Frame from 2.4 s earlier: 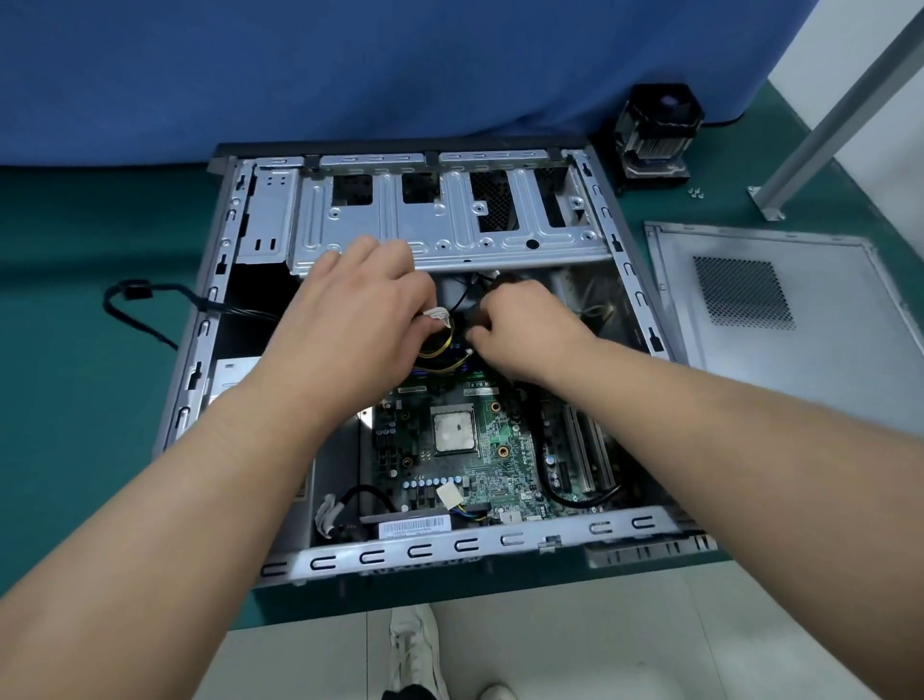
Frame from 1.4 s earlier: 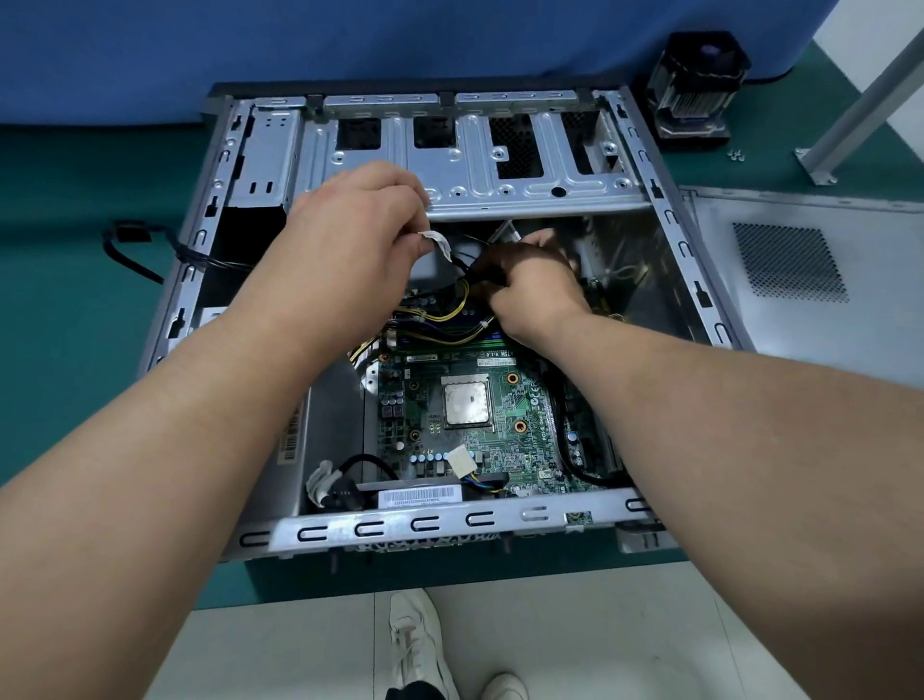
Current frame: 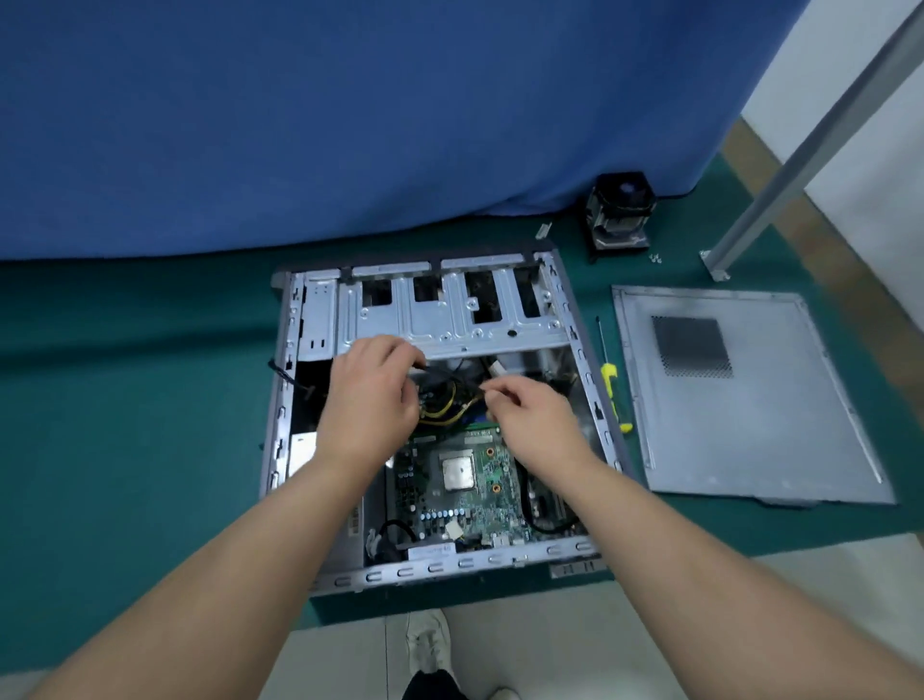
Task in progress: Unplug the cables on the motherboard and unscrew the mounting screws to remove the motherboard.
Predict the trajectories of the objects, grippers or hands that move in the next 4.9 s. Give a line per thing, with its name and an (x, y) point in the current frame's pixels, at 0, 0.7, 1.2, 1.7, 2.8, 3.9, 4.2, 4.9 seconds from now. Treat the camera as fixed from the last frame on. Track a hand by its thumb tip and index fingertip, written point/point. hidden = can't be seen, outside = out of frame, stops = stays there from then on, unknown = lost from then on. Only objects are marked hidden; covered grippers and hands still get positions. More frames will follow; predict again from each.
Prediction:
black SATA power cable: (303, 387) (286, 354) (341, 302) (271, 125) (409, 271) (383, 276) (453, 299) (470, 339)
left hand: (399, 382)/(417, 367) (410, 386)/(420, 367) (306, 337)/(310, 330) (207, 74)/(235, 65) (393, 280)/(415, 288) (434, 295)/(441, 321) (456, 362)/(468, 336) (478, 385)/(476, 390)
right hand: (494, 390)/(477, 389) (540, 334)/(526, 362) (514, 285)/(515, 315) (459, 251)/(463, 289) (523, 240)/(520, 263) (429, 262)/(440, 286) (415, 292)/(443, 298) (504, 264)/(483, 302)

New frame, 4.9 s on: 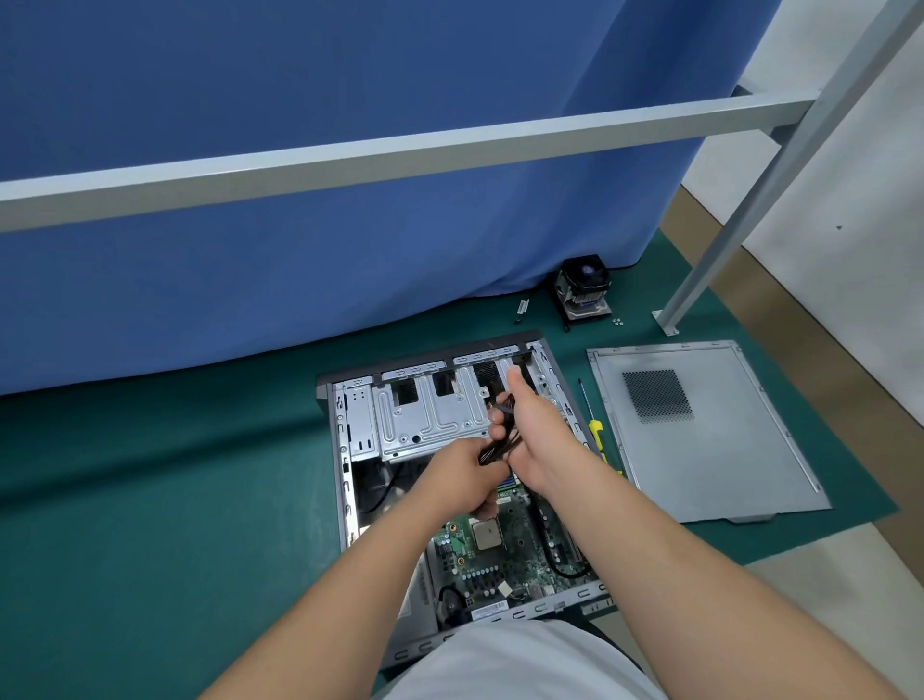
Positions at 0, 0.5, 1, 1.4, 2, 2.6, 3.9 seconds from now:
black SATA power cable: (501, 440) (522, 439) (496, 407) (519, 376) (565, 299) (534, 302) (541, 314)
left hand: (504, 467)/(504, 472) (510, 461)/(510, 457) (473, 415)/(474, 417) (500, 364)/(496, 367) (462, 338)/(455, 362) (457, 340)/(450, 361) (443, 438)/(442, 407)
right hand: (512, 370)/(501, 402) (574, 370)/(555, 390) (513, 386)/(511, 385) (537, 401)/(555, 400) (573, 316)/(584, 335) (538, 320)/(557, 325) (544, 450)/(559, 395)

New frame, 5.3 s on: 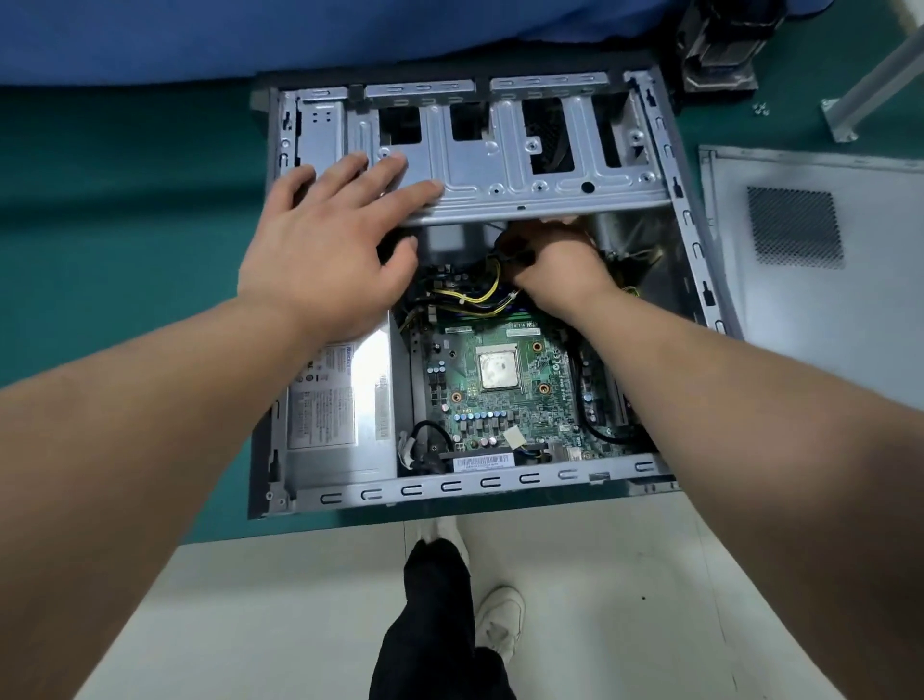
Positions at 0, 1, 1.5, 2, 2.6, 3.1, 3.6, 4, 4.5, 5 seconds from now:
yellow and black power cable bundle with white connectors: (465, 300) (465, 300) (465, 300) (468, 306) (467, 306) (467, 303) (462, 299) (469, 294) (527, 274) (467, 290)
left hand: (406, 234)/(426, 172) (408, 231)/(432, 174) (406, 232)/(432, 174) (410, 239)/(435, 179) (409, 237)/(436, 181) (409, 237)/(434, 181) (411, 240)/(435, 183) (413, 236)/(432, 182) (509, 355)/(523, 334) (500, 401)/(538, 364)
right hand: (505, 269)/(497, 251) (506, 266)/(492, 255) (512, 269)/(490, 257) (515, 266)/(491, 257) (518, 272)/(496, 257) (512, 263)/(497, 254) (502, 276)/(484, 263) (561, 271)/(544, 259) (546, 256)/(525, 233) (544, 255)/(525, 238)

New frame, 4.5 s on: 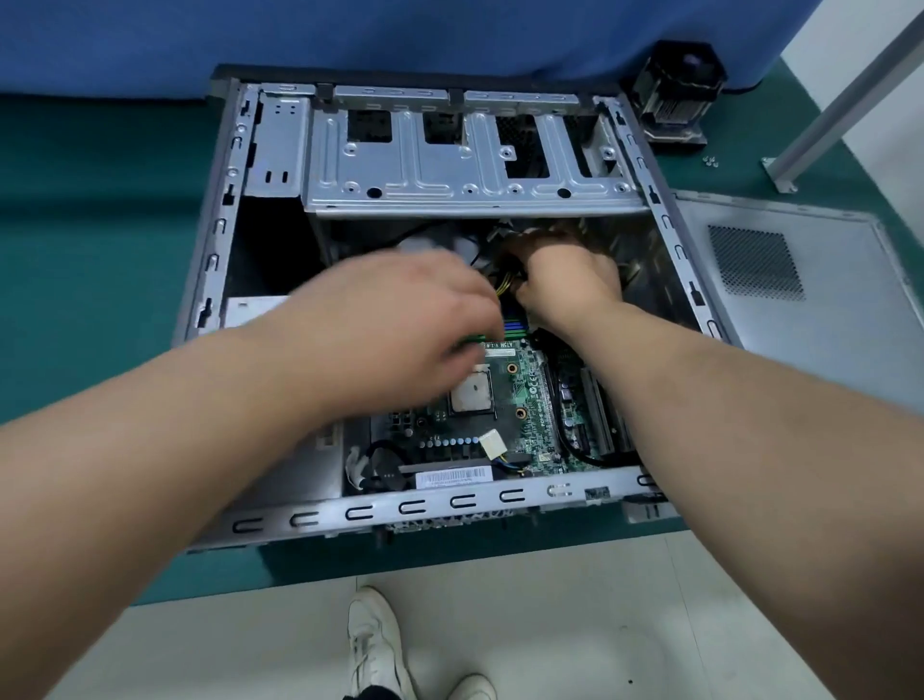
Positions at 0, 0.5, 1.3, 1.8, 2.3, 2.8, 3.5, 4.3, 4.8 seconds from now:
yellow and black power cable bundle with white connectors: (501, 287) (436, 304) (437, 303) (433, 300) (436, 300) (436, 300) (470, 279) (474, 270) (365, 219)
left hand: (485, 357)/(499, 340) (472, 425)/(514, 386) (475, 417)/(510, 390) (476, 414)/(512, 388) (473, 410)/(516, 387) (496, 366)/(497, 363) (421, 312)/(436, 306) (422, 295)/(447, 280) (335, 239)/(340, 236)
right hand: (520, 273)/(498, 250) (518, 272)/(498, 255) (528, 279)/(500, 250) (513, 277)/(499, 261) (567, 302)/(588, 301) (569, 303)/(604, 312) (580, 294)/(608, 310) stops

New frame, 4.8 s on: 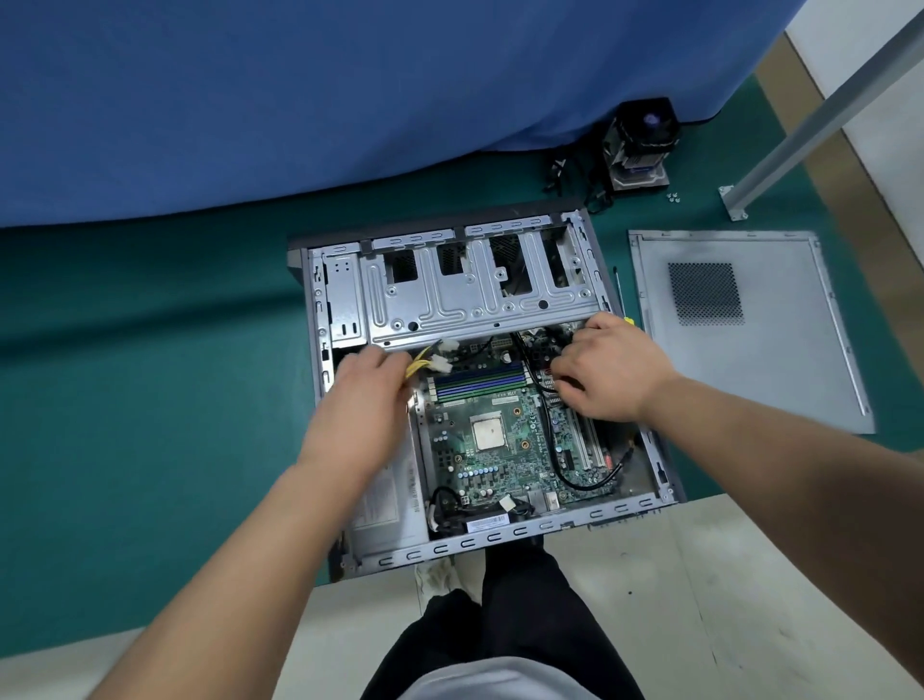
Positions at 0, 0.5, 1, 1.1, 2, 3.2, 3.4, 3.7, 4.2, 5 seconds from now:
yellow and black power cable bundle with white connectors: (414, 367) (359, 331) (381, 328) (384, 320) (412, 306) (416, 308) stops
left hand: (397, 380)/(400, 379) (370, 322)/(355, 322) (391, 310)/(395, 302) (399, 309)/(398, 292) (396, 336)/(389, 286) (404, 334)/(398, 280) stops
right hand: (556, 374)/(577, 381) (551, 375)/(576, 382) (553, 373)/(576, 382) (553, 373)/(576, 382) (553, 371)/(577, 380) (428, 361)/(422, 355) (430, 358)/(423, 355) (434, 357)/(424, 355) (433, 361)/(427, 360) (484, 400)/(464, 369)

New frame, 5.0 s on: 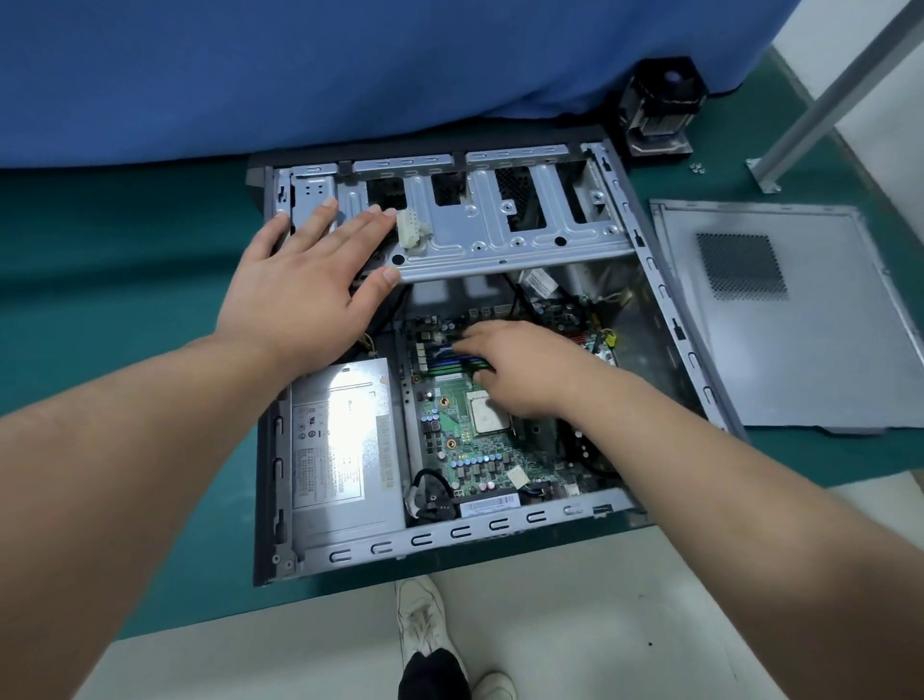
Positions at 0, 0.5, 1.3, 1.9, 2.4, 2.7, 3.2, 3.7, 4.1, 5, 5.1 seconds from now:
yellow and black power cable bundle with white connectors: (407, 232) (408, 232) (407, 231) (410, 231) (410, 233) (410, 231) (392, 223) (352, 252) (378, 298) (339, 222) (352, 222)
thin black wire with white label: hidden hidden hidden (529, 299) (518, 306) (521, 312) (489, 265) (559, 168) (440, 124) outside outside
left hand: (390, 262)/(385, 203) (392, 262)/(385, 202) (389, 261)/(383, 203) (388, 262)/(382, 206) (386, 261)/(380, 207) (386, 262)/(381, 209) (379, 258)/(373, 195) (354, 266)/(367, 219) (400, 296)/(405, 292) (327, 229)/(345, 234) (339, 231)/(357, 226)
right hand: (486, 368)/(462, 333) (542, 373)/(542, 339) (510, 405)/(498, 388) (527, 344)/(560, 327) (543, 348)/(530, 336) (553, 374)/(543, 355) (574, 312)/(567, 328) (613, 103)/(657, 113) outside outside outside

